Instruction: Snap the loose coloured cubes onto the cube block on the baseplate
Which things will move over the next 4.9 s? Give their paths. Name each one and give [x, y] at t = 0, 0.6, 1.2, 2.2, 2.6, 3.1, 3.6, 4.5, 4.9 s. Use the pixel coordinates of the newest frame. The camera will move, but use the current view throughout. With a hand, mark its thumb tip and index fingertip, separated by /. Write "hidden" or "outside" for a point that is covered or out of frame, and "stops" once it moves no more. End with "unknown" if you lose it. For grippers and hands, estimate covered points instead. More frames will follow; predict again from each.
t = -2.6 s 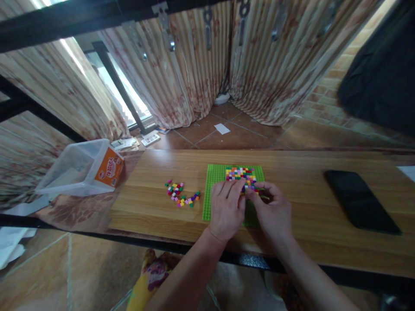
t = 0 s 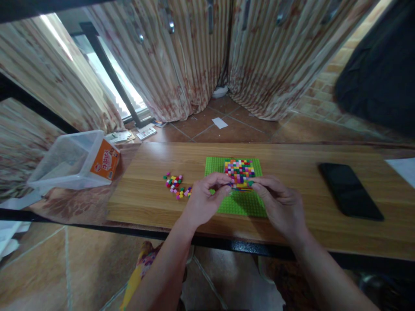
left hand: [231, 189]/[233, 185] [233, 199]/[243, 188] [237, 202]/[244, 185] [238, 203]/[246, 188] [232, 189]/[234, 177] [235, 191]/[238, 178] [229, 193]/[237, 190] [237, 199]/[244, 190] [238, 200]/[245, 192]
right hand: [252, 185]/[247, 185] [244, 187]/[241, 185] [248, 182]/[249, 178] [245, 180]/[246, 180] [246, 185]/[241, 183] [238, 189]/[234, 186] [243, 185]/[239, 184] [243, 182]/[243, 182] [242, 181]/[243, 181]

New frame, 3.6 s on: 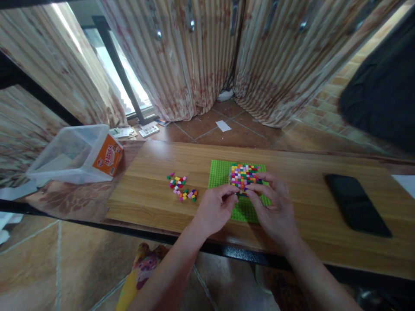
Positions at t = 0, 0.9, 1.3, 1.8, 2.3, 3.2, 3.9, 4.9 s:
left hand: [235, 198]/[243, 195] [243, 205]/[250, 196] [243, 206]/[251, 198] [242, 207]/[249, 197] [239, 204]/[246, 196] [169, 179]/[177, 178] [174, 184]/[184, 182] [179, 183]/[183, 189]

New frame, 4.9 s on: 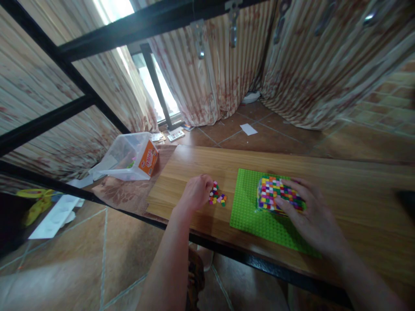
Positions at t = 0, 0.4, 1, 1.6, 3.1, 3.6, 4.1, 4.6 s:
pink cube: hidden hidden hidden [246, 192] [272, 205] [275, 206] [275, 203] hidden
left hand: [209, 186]/[212, 191] [212, 184]/[219, 185] [212, 184]/[218, 188] [250, 193]/[246, 190] [269, 222]/[279, 216] stops
right hand: [276, 197]/[279, 183] [277, 197]/[279, 184] [277, 198]/[279, 184] [276, 201]/[277, 190] [277, 206]/[274, 205] [279, 206]/[282, 192] [276, 205]/[272, 196] [276, 206]/[269, 196]

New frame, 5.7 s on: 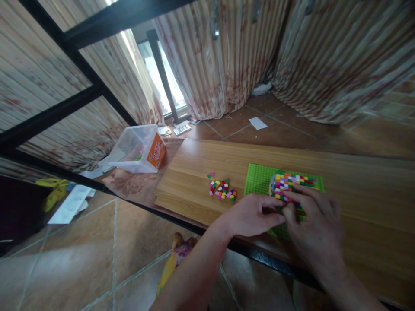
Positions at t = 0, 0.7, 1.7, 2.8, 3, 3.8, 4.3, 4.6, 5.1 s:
magenta cube: hidden hidden [220, 181] [279, 202] [280, 201] [282, 201] [284, 202] hidden hidden
left hand: [286, 222]/[295, 219] [203, 175]/[207, 173] [218, 178]/[221, 181] [291, 212]/[277, 206] [286, 209]/[277, 208] [280, 211]/[287, 208] [278, 211]/[287, 207] stops
right hand: [289, 201]/[284, 195] [287, 202]/[283, 195] [325, 193]/[317, 190] [282, 210]/[277, 207] [285, 206]/[281, 203] [289, 202]/[287, 202] [291, 201]/[292, 195] [291, 201]/[290, 197] [290, 200]/[287, 197]

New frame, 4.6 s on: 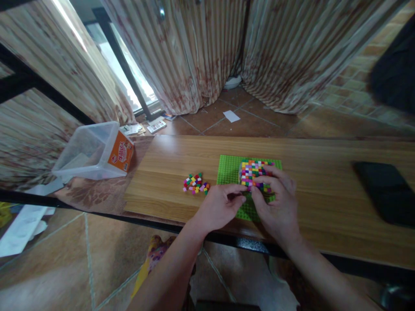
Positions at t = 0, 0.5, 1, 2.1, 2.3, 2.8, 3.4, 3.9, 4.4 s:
green cube: hidden hidden hidden [236, 189] [240, 190] [243, 191] [243, 190] [245, 190] hidden
left hand: [245, 199]/[252, 192] [244, 200]/[254, 193] [208, 188]/[217, 190] [234, 192]/[237, 190] [240, 194]/[242, 188] [240, 194]/[247, 186] [236, 196]/[245, 194] [241, 198]/[251, 194] [242, 199]/[250, 194]
right hand: [255, 186]/[253, 183] [254, 186]/[251, 184] [253, 187]/[252, 180] [249, 192]/[249, 185] [245, 194]/[243, 189] [245, 194]/[243, 191] [249, 191]/[248, 189] [250, 190]/[249, 190] [251, 187]/[255, 179]

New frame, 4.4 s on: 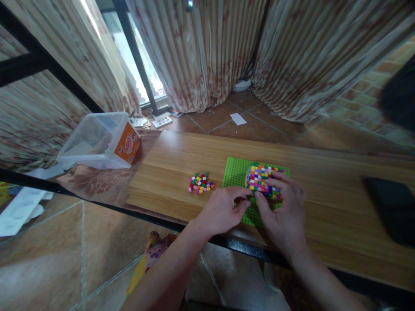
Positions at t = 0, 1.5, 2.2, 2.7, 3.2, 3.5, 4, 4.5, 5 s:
dark red cube: [213, 185] [211, 183] [244, 192] [249, 192] [249, 192] hidden hidden hidden hidden
left hand: [248, 203]/[256, 198] [210, 186]/[215, 190] [242, 194]/[247, 196] [246, 193]/[250, 195] [244, 193]/[250, 184] [244, 193]/[251, 176] stops
right hand: [259, 192]/[265, 183] [260, 190]/[260, 183] [273, 187]/[272, 183] [273, 187]/[271, 184] [257, 191]/[263, 180] [255, 190]/[260, 179] [258, 191]/[258, 181] [256, 187]/[258, 181] [256, 188]/[258, 180]

